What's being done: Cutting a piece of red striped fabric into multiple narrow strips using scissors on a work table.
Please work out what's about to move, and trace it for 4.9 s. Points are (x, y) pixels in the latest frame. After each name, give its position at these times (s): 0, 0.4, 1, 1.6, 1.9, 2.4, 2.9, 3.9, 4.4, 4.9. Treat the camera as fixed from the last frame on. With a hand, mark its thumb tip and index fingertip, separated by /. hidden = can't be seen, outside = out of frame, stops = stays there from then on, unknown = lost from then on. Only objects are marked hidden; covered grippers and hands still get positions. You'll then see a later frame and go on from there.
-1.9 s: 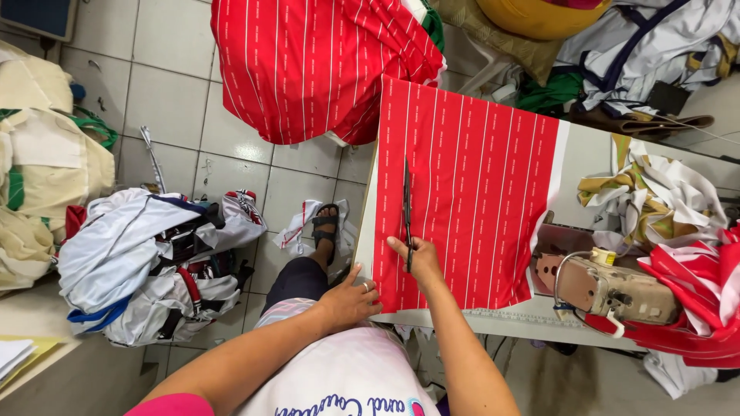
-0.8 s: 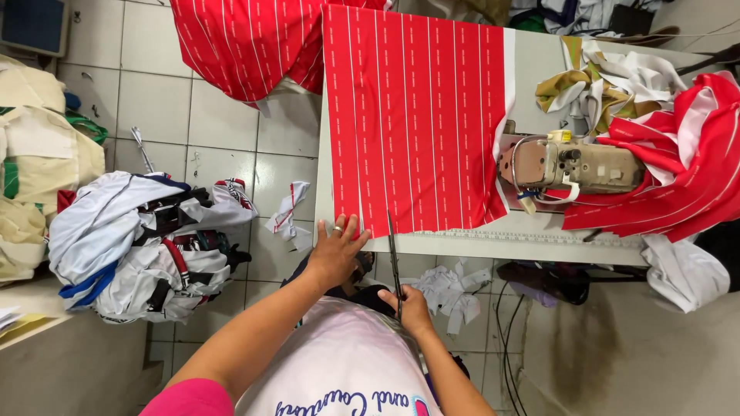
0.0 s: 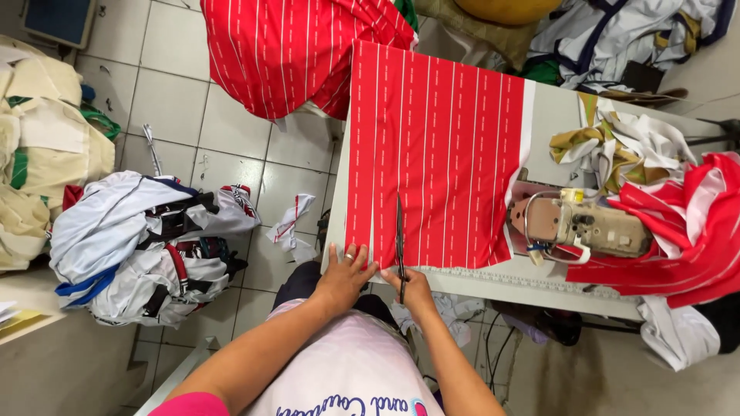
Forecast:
black scissors: (400, 248) (401, 221) (403, 172) (405, 155) (428, 266) (424, 298) (420, 277) (429, 217) (429, 180) (431, 168)
left hand: (355, 291)/(375, 264) (360, 285)/(377, 263) (364, 269)/(372, 266) (365, 266)/(375, 266) (383, 282)/(396, 253) (386, 299)/(401, 265) (384, 300)/(401, 267) (381, 291)/(399, 266) (380, 281)/(397, 267) (384, 278)/(398, 265)
right hand: (376, 270)/(391, 285) (382, 243)/(395, 257) (386, 191)/(396, 210) (386, 176)/(400, 193) (425, 288)/(432, 310) (411, 324)/(416, 330) (401, 296)/(412, 310) (411, 235)/(423, 251) (412, 196)/(421, 214) (416, 183)/(426, 203)

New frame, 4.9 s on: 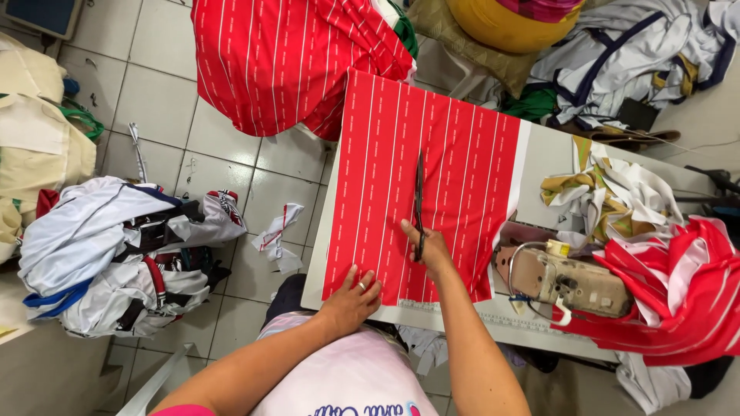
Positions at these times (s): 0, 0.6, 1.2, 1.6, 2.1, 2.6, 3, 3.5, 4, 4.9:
black scissors: (419, 207) (444, 386) (423, 338) (425, 313) (433, 281) (437, 242) (440, 220) (442, 204) (458, 260) (428, 302)
red striped fabric panel with white edge: (423, 193) (423, 193) (423, 193) (423, 193) (423, 193) (423, 193) (423, 193) (423, 193) (423, 199) (447, 219)
left hand: (365, 313)/(379, 300) (389, 331)/(404, 299) (385, 333)/(403, 303) (383, 333)/(401, 303) (383, 327)/(402, 302) (386, 322)/(401, 304) (387, 314)/(401, 303) (386, 309)/(400, 302) (398, 291)/(403, 255) (393, 336)/(397, 309)
right hand: (402, 222)/(411, 241) (443, 412)/outside (409, 360)/(418, 376) (406, 337)/(418, 352) (412, 301)/(422, 316) (416, 260)/(424, 278) (423, 237)/(430, 255) (423, 223)/(434, 239) (467, 298)/(471, 292) (434, 344)/(447, 319)

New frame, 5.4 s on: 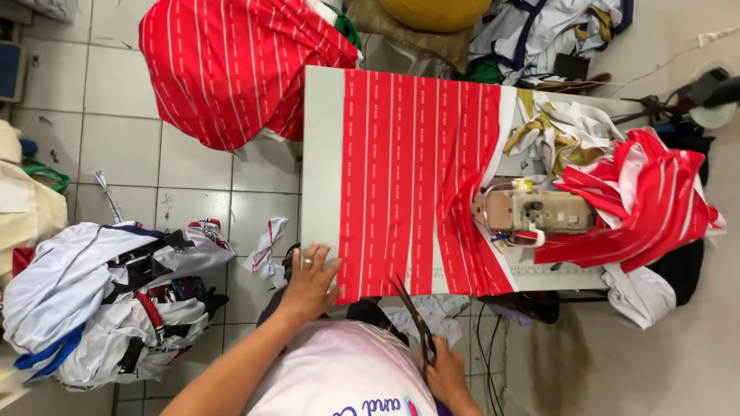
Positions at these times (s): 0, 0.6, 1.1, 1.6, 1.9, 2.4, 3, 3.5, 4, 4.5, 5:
black scissors: (417, 320) (373, 303) (371, 266) (366, 229) (366, 215) (369, 178) (366, 144) (367, 120) (372, 102) (403, 284) (389, 246)
left hand: (337, 287)/(339, 263) (334, 272)/(341, 238) (331, 273)/(342, 240) (332, 272)/(342, 243) (333, 269)/(343, 241) (331, 269)/(342, 242) (327, 266)/(339, 242) (325, 262)/(339, 242) (326, 264)/(340, 242) (352, 277)/(365, 250) (347, 283)/(362, 258)
right hand: (419, 355)/(428, 349) (370, 326)/(378, 339) (362, 282)/(367, 299) (352, 243)/(359, 261) (350, 231)/(362, 248) (352, 189)/(363, 210) (350, 163)/(370, 177) (351, 134)/(362, 151) (361, 112)/(370, 130) (401, 308)/(410, 322) (374, 263)/(381, 280)

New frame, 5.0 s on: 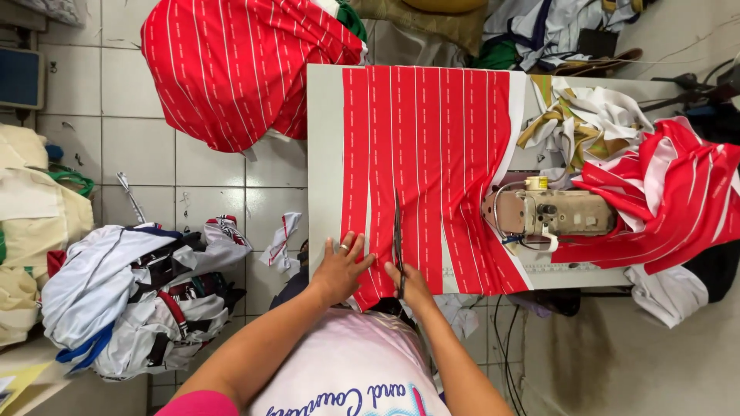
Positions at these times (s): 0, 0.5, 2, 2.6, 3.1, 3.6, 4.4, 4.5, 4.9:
black scissors: (399, 245) (399, 220) (395, 147) (396, 112) (427, 203) (427, 272) (440, 295) (441, 298) (420, 256)
left hand: (357, 284)/(372, 257) (358, 288)/(372, 260) (367, 256)/(378, 232) (366, 254)/(377, 231) (378, 259)/(387, 231) (383, 276)/(396, 246) (383, 278)/(395, 248) stops
right hand: (384, 263)/(392, 279) (381, 238)/(395, 254) (377, 164)/(393, 181) (377, 125)/(394, 145) (424, 226)/(431, 245) (423, 291)/(432, 304) (439, 314)/(452, 329) (440, 316)/(449, 330) (408, 274)/(416, 291)

